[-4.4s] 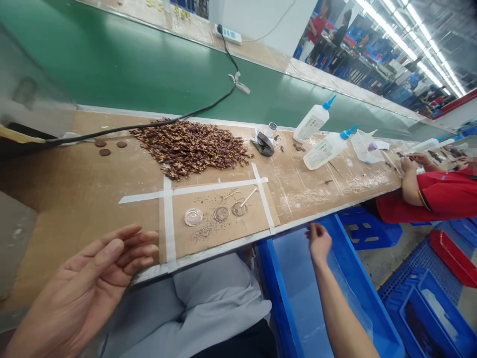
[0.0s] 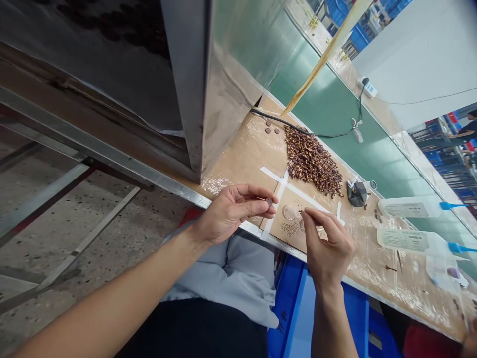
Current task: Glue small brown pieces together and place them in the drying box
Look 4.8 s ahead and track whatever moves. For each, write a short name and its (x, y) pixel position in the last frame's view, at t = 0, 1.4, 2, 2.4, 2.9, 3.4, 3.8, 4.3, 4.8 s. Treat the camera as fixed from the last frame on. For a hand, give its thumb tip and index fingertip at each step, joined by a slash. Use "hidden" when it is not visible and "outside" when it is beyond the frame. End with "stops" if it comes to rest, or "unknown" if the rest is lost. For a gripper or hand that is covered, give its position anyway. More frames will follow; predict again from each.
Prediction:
small brown figurine: (301, 212) (301, 207) (321, 214) (302, 210) (289, 203) (286, 204) (284, 204) (285, 203) (313, 219)
small brown round base: (269, 203) (270, 201) (276, 204) (278, 207) (281, 206) (279, 206) (278, 206) (281, 205) (308, 219)
left hand: (273, 207)/(274, 199) (273, 206)/(275, 198) (278, 205)/(278, 199) (280, 208)/(275, 202) (280, 206)/(274, 202) (280, 206)/(274, 202) (282, 205)/(274, 200) (285, 203)/(278, 201) (282, 199)/(284, 196)
right hand: (309, 214)/(304, 212) (312, 211)/(305, 206) (330, 219)/(330, 214) (308, 215)/(309, 210) (293, 207)/(294, 203) (291, 208)/(292, 203) (291, 207)/(290, 205) (292, 212)/(290, 204) (322, 226)/(322, 221)

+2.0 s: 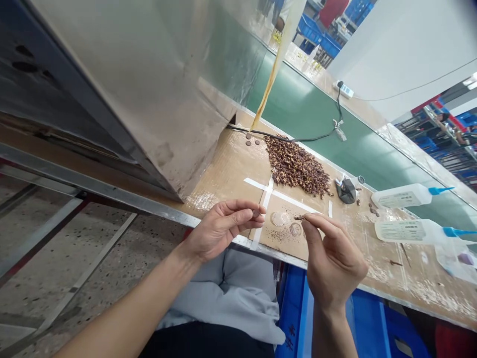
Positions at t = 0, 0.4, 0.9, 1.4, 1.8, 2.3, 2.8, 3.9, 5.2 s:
small brown figurine: (299, 218) (278, 217) (266, 212) (263, 213) (262, 214) (261, 213) (297, 224) (354, 255) hidden
small brown round base: (255, 214) (256, 217) (259, 216) (257, 216) (256, 216) (258, 215) (291, 224) (351, 254) hidden
left hand: (256, 215)/(257, 209) (256, 218)/(254, 212) (256, 216)/(253, 212) (256, 216)/(253, 213) (258, 215)/(253, 211) (261, 213)/(258, 211) (260, 208)/(265, 204) (264, 208)/(263, 203) (249, 204)/(252, 196)
right hand: (308, 222)/(307, 217) (286, 221)/(284, 216) (271, 215)/(270, 211) (269, 216)/(267, 211) (270, 216)/(266, 214) (271, 220)/(263, 213) (306, 229)/(305, 225) (361, 261)/(356, 255) (324, 277)/(325, 281)

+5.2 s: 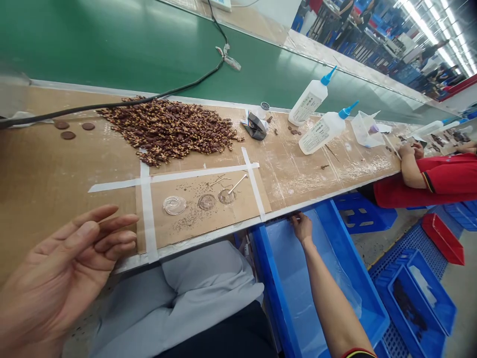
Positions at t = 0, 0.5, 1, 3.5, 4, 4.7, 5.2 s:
small brown round base: hidden hidden hidden hidden hidden outside (10, 277)

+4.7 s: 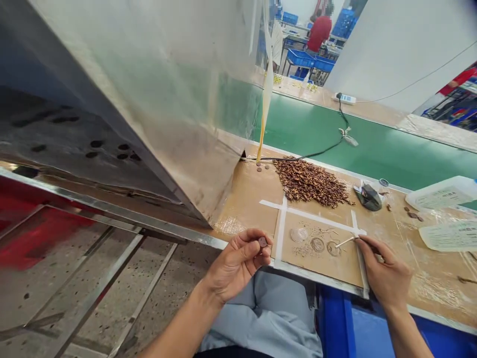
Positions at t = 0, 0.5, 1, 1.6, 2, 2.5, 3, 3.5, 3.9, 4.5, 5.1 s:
small brown figurine: (355, 239) (357, 235) (311, 229) (304, 231) (303, 231) (305, 230) (302, 227) (311, 226) (325, 231) (286, 232) (284, 235)
small brown round base: (262, 242) (264, 230) (267, 228) (269, 231) (270, 231) (270, 232) (270, 231) (269, 231) (277, 233) stops
left hand: (260, 246)/(261, 236) (265, 234)/(267, 225) (268, 229)/(273, 224) (271, 230)/(276, 226) (271, 231)/(277, 226) (272, 233)/(277, 227) (273, 233)/(277, 226) (270, 233)/(274, 225) (277, 234)/(279, 229) (278, 234)/(277, 232) (277, 234)/(277, 232)
right hand: (361, 242)/(360, 237) (364, 239)/(364, 235) (316, 233)/(318, 226) (309, 232)/(311, 228) (308, 232)/(309, 228) (309, 231)/(311, 228) (309, 229)/(306, 226) (318, 230)/(315, 225) (331, 236)/(332, 231) (290, 234)/(289, 229) (289, 234)/(288, 231)

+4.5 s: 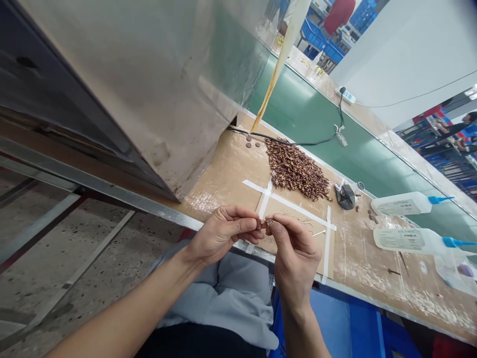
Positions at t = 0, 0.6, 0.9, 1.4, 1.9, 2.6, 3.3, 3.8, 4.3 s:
small brown figurine: (269, 222) (266, 225) (266, 224) (264, 224) (264, 223) (349, 249) (348, 254) (349, 254) (335, 293)
small brown round base: (261, 225) (260, 225) (259, 224) (258, 223) (261, 224) (345, 247) (345, 253) (346, 253) (328, 291)
left hand: (261, 223)/(259, 220) (260, 223)/(258, 220) (260, 223)/(258, 220) (261, 222)/(260, 222) (264, 224)/(264, 219) (261, 210)/(268, 213) (260, 212)/(267, 211) (264, 211)/(269, 213) (316, 304)/(322, 317)
right hand: (274, 224)/(273, 218) (272, 225)/(272, 221) (271, 226)/(271, 222) (270, 227)/(270, 223) (270, 229)/(267, 225) (355, 252)/(351, 248) (353, 259)/(349, 254) (358, 261)/(351, 255) (331, 291)/(342, 291)

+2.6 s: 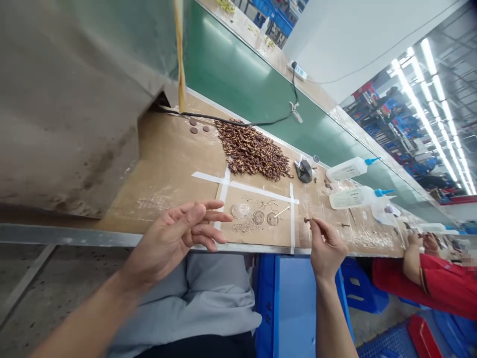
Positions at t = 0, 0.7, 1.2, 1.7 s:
small brown figurine: (309, 221) (310, 224) (310, 224) (294, 271)
small brown round base: (306, 220) (308, 224) (308, 224) (288, 272)
left hand: (210, 208)/(223, 207) (211, 209)/(222, 205) (215, 208)/(224, 207) (278, 288)/(285, 298)
right hand: (314, 223)/(311, 219) (314, 227)/(311, 224) (317, 229)/(312, 225) (292, 269)/(299, 267)

